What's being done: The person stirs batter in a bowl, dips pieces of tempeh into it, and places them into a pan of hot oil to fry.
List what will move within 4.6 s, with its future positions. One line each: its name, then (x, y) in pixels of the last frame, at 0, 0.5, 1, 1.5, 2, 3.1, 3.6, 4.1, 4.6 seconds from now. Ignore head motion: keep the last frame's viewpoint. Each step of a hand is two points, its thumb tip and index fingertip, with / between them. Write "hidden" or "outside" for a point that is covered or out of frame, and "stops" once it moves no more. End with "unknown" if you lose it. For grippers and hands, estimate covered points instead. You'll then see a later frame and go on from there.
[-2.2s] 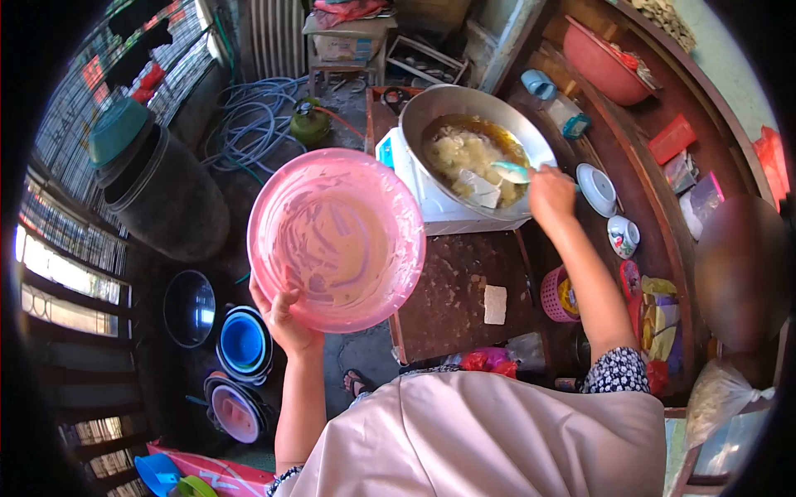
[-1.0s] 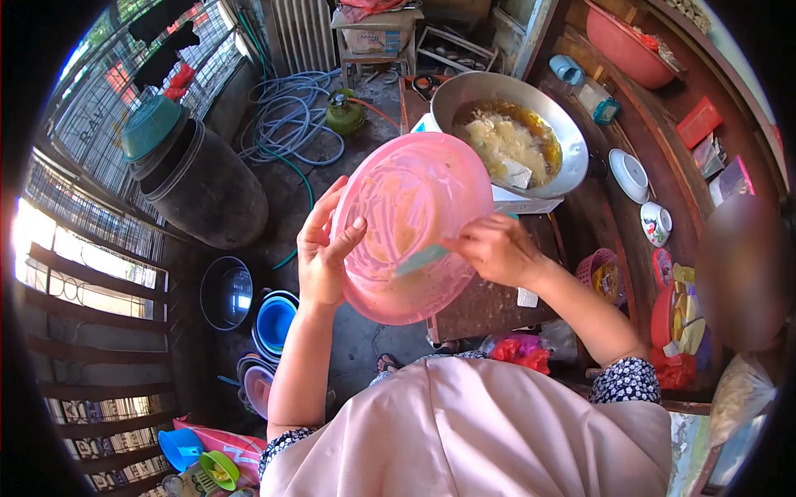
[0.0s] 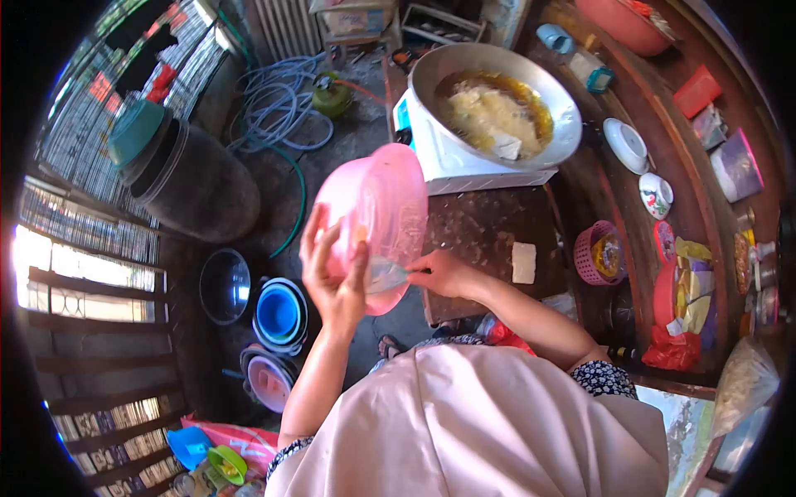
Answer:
pink plastic batter bowl: (373, 226) (367, 190) (363, 190) (359, 191) (382, 197) (372, 240) (376, 241) (371, 243) (367, 247)
teal plastic spoon: (393, 273) (525, 122) (530, 114) (519, 111) (397, 163) (389, 267) (408, 162) (406, 257) (389, 268)
left hand: (363, 246)/(343, 219) (316, 224)/(292, 206) unknown
right hand: (409, 282)/(405, 273) (552, 137)/(549, 124) (555, 129)/(550, 115) (543, 126)/(538, 111) (445, 165)/(422, 154) (418, 257)/(400, 252) (450, 179)/(436, 167) (440, 243)/(425, 240) (409, 270)/(411, 267)

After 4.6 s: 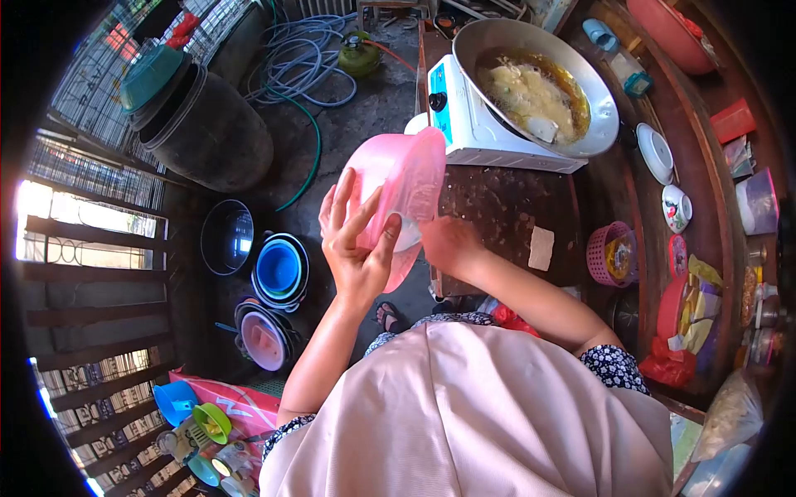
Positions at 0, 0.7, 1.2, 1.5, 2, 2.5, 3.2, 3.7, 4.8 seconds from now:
pink plastic batter bowl: (396, 205) (357, 186) (356, 191) (357, 193) (387, 198) (382, 237) (353, 325) outside outside
teal plastic spoon: (408, 232) (547, 94) (564, 80) (565, 80) (474, 159) (395, 250) (365, 330) outside outside
white rectangular tempeh slice: (541, 248) (541, 248) (541, 248) (541, 248) (541, 248) (541, 247) (527, 204) (305, 413) (300, 490)
left hand: (397, 222)/(383, 190) (306, 224)/(287, 206) (305, 229)/(285, 211) (304, 229)/(285, 211) (327, 226)/(312, 208) (328, 258)/(315, 238) (329, 361)/(312, 355) outside outside
right hand: (430, 237)/(430, 234) (579, 123)/(575, 105) (589, 109)/(587, 88) (591, 111)/(588, 89) (503, 184)/(495, 177) (530, 261)/(551, 250) (522, 214)/(526, 206) (309, 401)/(302, 404) (307, 487)/(297, 494)

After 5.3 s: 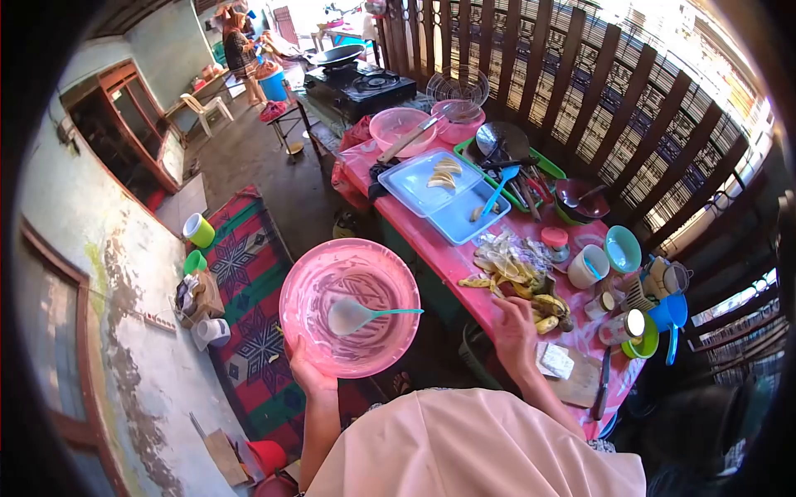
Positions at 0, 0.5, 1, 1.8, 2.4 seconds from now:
pink plastic batter bowl: (350, 307) (384, 264) (456, 208) (596, 364) (602, 357)
teal plastic spoon: (363, 316) (387, 269) (458, 211) (612, 377) (608, 304)
left hand: (302, 337)/(298, 323) (331, 272)/(328, 260) (410, 195)/(408, 191) (594, 324)/(587, 332) (577, 324)/(574, 329)
right hand: (501, 319)/(498, 301) (423, 290)/(430, 272) (480, 239)/(477, 229) (592, 415)/(600, 413) (607, 346)/(610, 339)

